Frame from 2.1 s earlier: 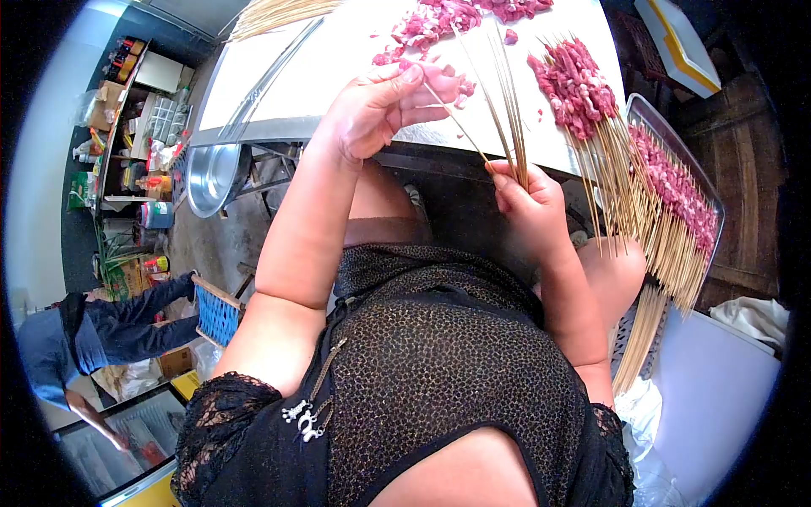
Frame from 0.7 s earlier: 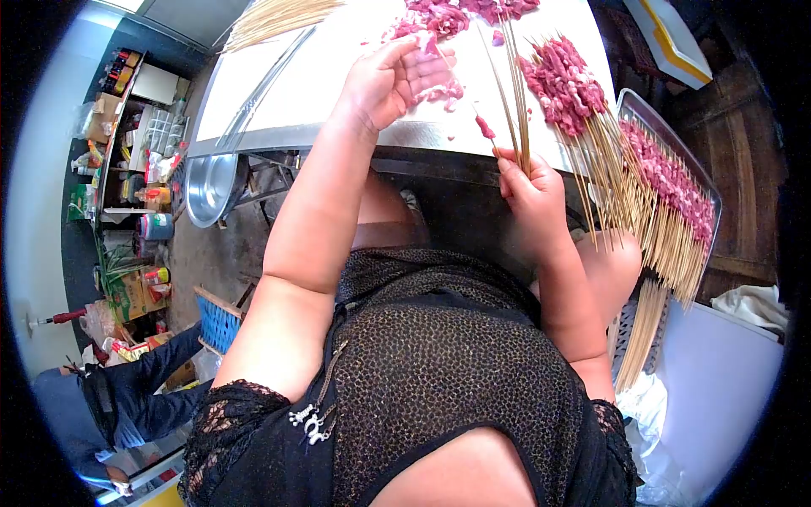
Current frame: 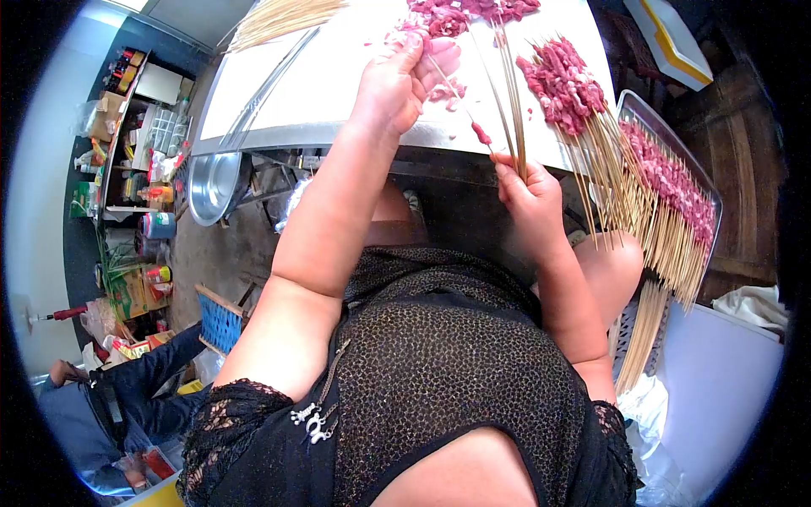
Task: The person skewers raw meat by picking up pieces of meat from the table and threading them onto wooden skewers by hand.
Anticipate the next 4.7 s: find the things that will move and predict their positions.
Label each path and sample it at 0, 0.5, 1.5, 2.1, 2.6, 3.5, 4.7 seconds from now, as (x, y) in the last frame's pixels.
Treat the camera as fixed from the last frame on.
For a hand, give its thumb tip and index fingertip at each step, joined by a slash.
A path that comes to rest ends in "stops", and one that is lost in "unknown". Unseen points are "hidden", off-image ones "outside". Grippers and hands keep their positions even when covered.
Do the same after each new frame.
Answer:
bunch of wooden skewers: (517, 120) (516, 121) (525, 120) (534, 120) (553, 117) (518, 122) (518, 125)
wooden skewer: (463, 105) (468, 103) (474, 107) (494, 124) (506, 105) (464, 109) (463, 108)
piece of raw meat: (482, 133) (483, 133) (489, 131) (494, 131) (511, 120) (484, 137) (484, 134)
piece of raw meat: (416, 39) (431, 44) (443, 49) (479, 76) (506, 99) (472, 119) (471, 118)
left hand: (415, 39)/(436, 39) (426, 43)/(449, 48) (429, 46)/(452, 48) (480, 86)/(497, 101) (441, 86)/(431, 84) (416, 51)/(425, 48) (415, 50)/(434, 50)
right hand: (500, 169)/(492, 161) (505, 168)/(499, 156) (509, 167)/(503, 155) (505, 167)/(497, 155) (523, 157)/(514, 145) (504, 170)/(495, 161) (505, 166)/(497, 157)

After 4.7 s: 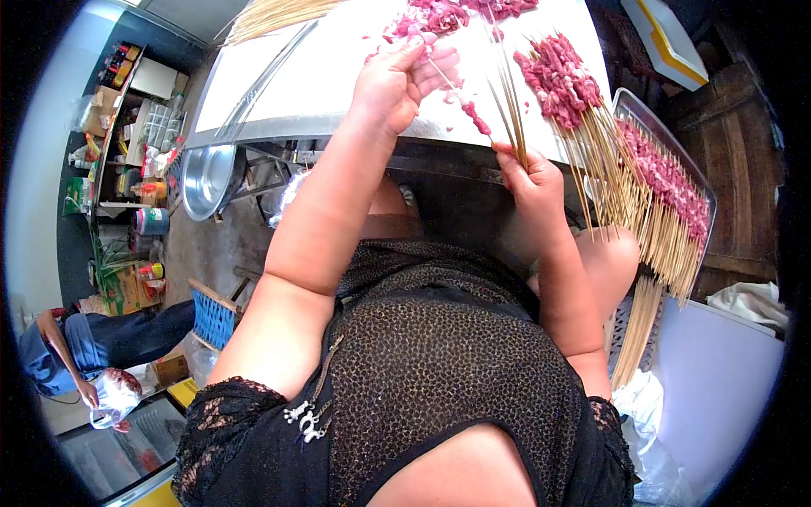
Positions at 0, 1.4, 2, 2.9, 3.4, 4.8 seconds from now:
bunch of wooden skewers: (516, 117) (525, 114) (524, 112) (544, 110) (520, 115) (516, 120)
wooden skewer: (461, 99) (475, 104) (478, 109) (501, 92) (469, 100) (466, 105)
piece of raw meat: (482, 125) (486, 127) (484, 124) (506, 113) (486, 127) (481, 130)
piece of raw meat: (469, 109) (478, 109) (478, 105) (503, 95) (478, 110) (473, 114)
piece of raw meat: (418, 42) (434, 43) (464, 72) (491, 65) (458, 83) (454, 86)
left hand: (415, 41)/(434, 41) (426, 42)/(436, 38) (454, 65)/(466, 60) (425, 66)/(419, 64) (420, 35)/(440, 39) (417, 40)/(431, 34)
right hand: (502, 157)/(495, 148) (505, 163)/(491, 153) (504, 160)/(493, 152) (523, 150)/(513, 138) (507, 161)/(498, 149) (504, 164)/(494, 153)

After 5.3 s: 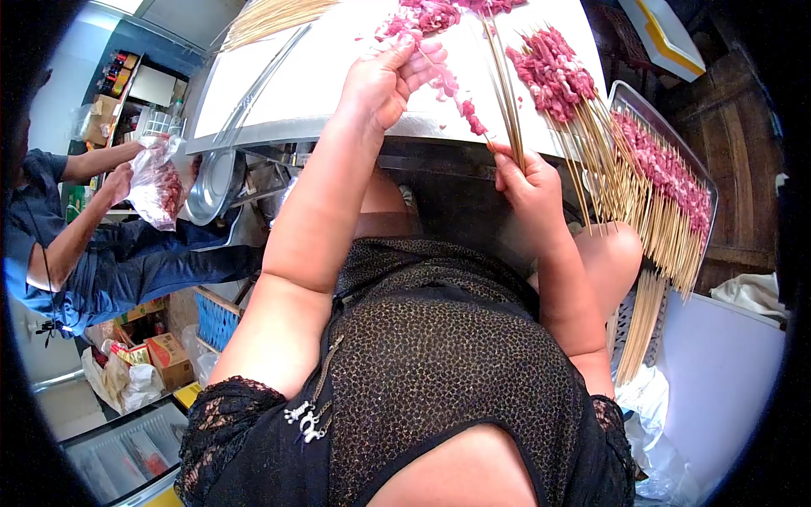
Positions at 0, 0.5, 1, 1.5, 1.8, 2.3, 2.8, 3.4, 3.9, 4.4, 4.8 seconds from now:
bunch of wooden skewers: (509, 114) (511, 114) (519, 103) (510, 126) (521, 168) (537, 152) (536, 117) (547, 117) (529, 135) (562, 135) (646, 112)
wooden skewer: (460, 100) (461, 102) (463, 98) (460, 123) (465, 154) (473, 124) (483, 87) (486, 101) (465, 113) (497, 111) (576, 73)
piece of raw meat: (476, 125) (479, 126) (476, 123) (473, 150) (475, 179) (478, 135) (485, 123) (491, 111) (473, 130) (504, 131) (581, 87)
piece of raw meat: (468, 109) (469, 110) (469, 105) (464, 128) (469, 157) hidden hidden hidden hidden hidden hidden
piece of raw meat: (412, 39) (428, 51) (442, 60) (440, 73) (443, 97) hidden hidden hidden hidden hidden hidden
left hand: (406, 39)/(423, 40) (421, 50)/(441, 51) (428, 54)/(451, 51) (425, 63)/(445, 61) (431, 81)/(458, 87) (427, 53)/(468, 57) (462, 19)/(506, 38) (456, 33)/(487, 46) (431, 27)/(469, 42) (472, 44)/(496, 47) (396, 2)/(420, 5)
right hand: (500, 158)/(491, 148) (502, 160)/(493, 148) (500, 162)/(488, 152) (493, 188)/(483, 176) (497, 223)/(483, 207) (512, 208)/(506, 185) (511, 172)/(505, 156) (512, 174)/(506, 158) (501, 192)/(497, 169) (524, 198)/(517, 178) (593, 176)/(592, 148)

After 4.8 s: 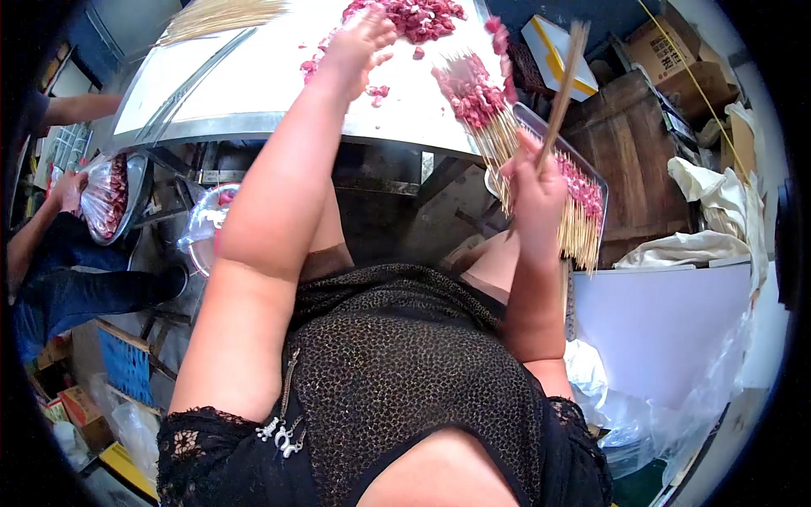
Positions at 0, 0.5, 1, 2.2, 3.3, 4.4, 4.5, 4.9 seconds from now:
bunch of wooden skewers: (559, 108) (540, 83) (463, 97) (465, 110) (472, 107) (464, 105) stops
wooden skewer: hidden hidden (440, 111) (424, 99) (434, 95) (421, 90) stops
piece of raw meat: hidden hidden (388, 45) (393, 43) (434, 87) (424, 97) stops
piece of raw meat: hidden hidden hidden hidden hidden (388, 54) (385, 51) (366, 54)
left hand: (379, 12)/(385, 21) (390, 73)/(376, 75) (377, 39)/(385, 38) (383, 30)/(390, 32) (432, 74)/(438, 78) (377, 59)/(374, 56) (379, 53)/(379, 50) (365, 44)/(377, 37)
right hand: (519, 155)/(516, 136) (522, 122)/(512, 117) (453, 135)/(438, 147) (453, 144)/(447, 133) (450, 140)/(445, 129) (446, 140)/(439, 131) (445, 141)/(437, 132) unknown

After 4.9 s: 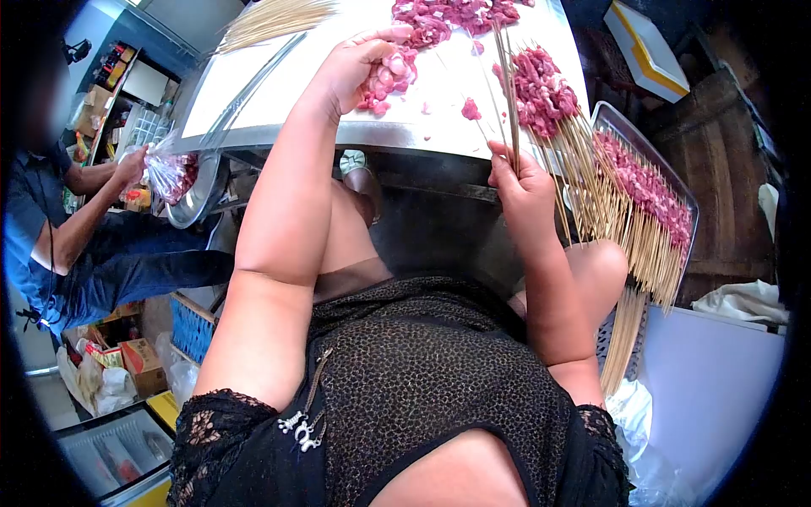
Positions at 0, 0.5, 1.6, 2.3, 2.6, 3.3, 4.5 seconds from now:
piece of raw meat: (398, 58) (401, 54) (408, 30) (424, 35) (419, 33) (433, 36) hidden
left hand: (393, 48)/(409, 37) (401, 48)/(399, 45) (410, 32)/(417, 30) (423, 35)/(432, 28) (419, 33)/(433, 27) (424, 33)/(441, 32) (455, 66)/(464, 66)

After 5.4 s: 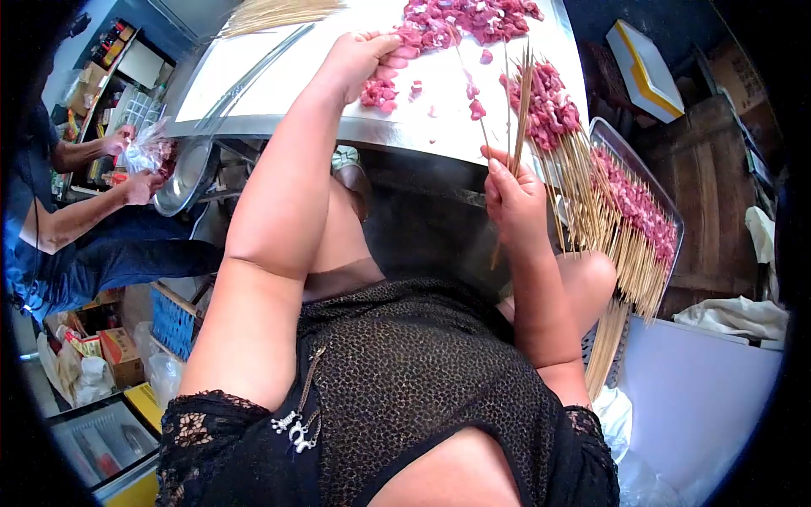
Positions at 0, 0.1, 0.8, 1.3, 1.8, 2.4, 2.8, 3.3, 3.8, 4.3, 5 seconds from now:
bunch of wooden skewers: (522, 120) (515, 121) (508, 127) (511, 122) (512, 124) (512, 125) (508, 123) (514, 122) (524, 108) (520, 117) (498, 128)
wooden skewer: (471, 93) (464, 98) (456, 103) (459, 103) (463, 102) (461, 104) (459, 102) (467, 99) (475, 93) (465, 96) (448, 101)
piece of raw meat: (471, 91) (462, 94) (456, 103) (459, 103) (463, 102) (461, 104) (459, 100) (465, 98) hidden hidden hidden
piece of raw meat: (403, 51) (408, 47) (424, 35) (416, 30) (432, 40) (426, 30) (431, 30) (439, 32) (463, 48) hidden hidden
left hand: (398, 41)/(406, 47) (396, 36)/(414, 43) (415, 35)/(433, 39) (411, 26)/(427, 30) (431, 39)/(445, 44) (414, 25)/(433, 30) (418, 29)/(435, 29) (425, 31)/(443, 32) (452, 45)/(470, 47) (448, 42)/(467, 48) (433, 28)/(468, 45)
right hand: (494, 163)/(482, 152) (489, 165)/(477, 155) (489, 170)/(479, 160) (492, 170)/(483, 159) (498, 169)/(492, 158) (496, 171)/(490, 161) (492, 168)/(486, 158) (497, 166)/(492, 155) (498, 159)/(484, 149) (490, 171)/(485, 153) (474, 176)/(467, 159)

